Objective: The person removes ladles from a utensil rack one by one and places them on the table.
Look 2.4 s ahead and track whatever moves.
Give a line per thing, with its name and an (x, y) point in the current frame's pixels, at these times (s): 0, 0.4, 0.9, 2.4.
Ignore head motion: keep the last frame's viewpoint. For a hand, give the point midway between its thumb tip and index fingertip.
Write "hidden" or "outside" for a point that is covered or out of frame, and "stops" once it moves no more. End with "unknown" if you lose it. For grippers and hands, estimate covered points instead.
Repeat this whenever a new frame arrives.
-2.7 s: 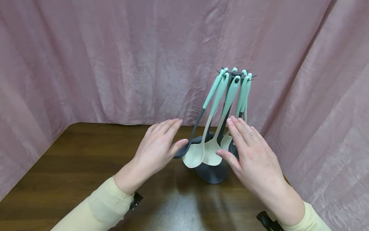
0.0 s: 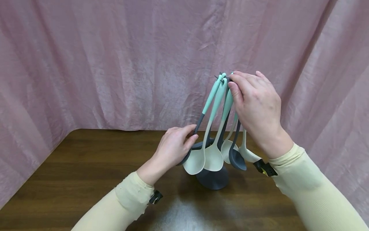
dark gray ladle with mint handle: (199, 124) (199, 124) (199, 124) (186, 122)
left hand: (196, 132) (196, 133) (196, 134) (184, 132)

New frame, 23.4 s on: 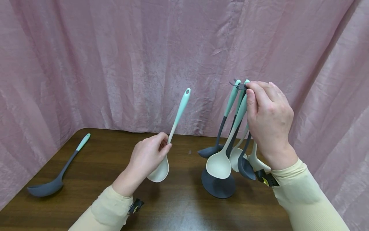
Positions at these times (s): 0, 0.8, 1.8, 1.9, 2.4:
cream ladle with mint handle: (171, 135) (160, 137) (135, 137) (133, 137) (127, 139)
left hand: (168, 145) (157, 145) (131, 144) (129, 144) (124, 145)

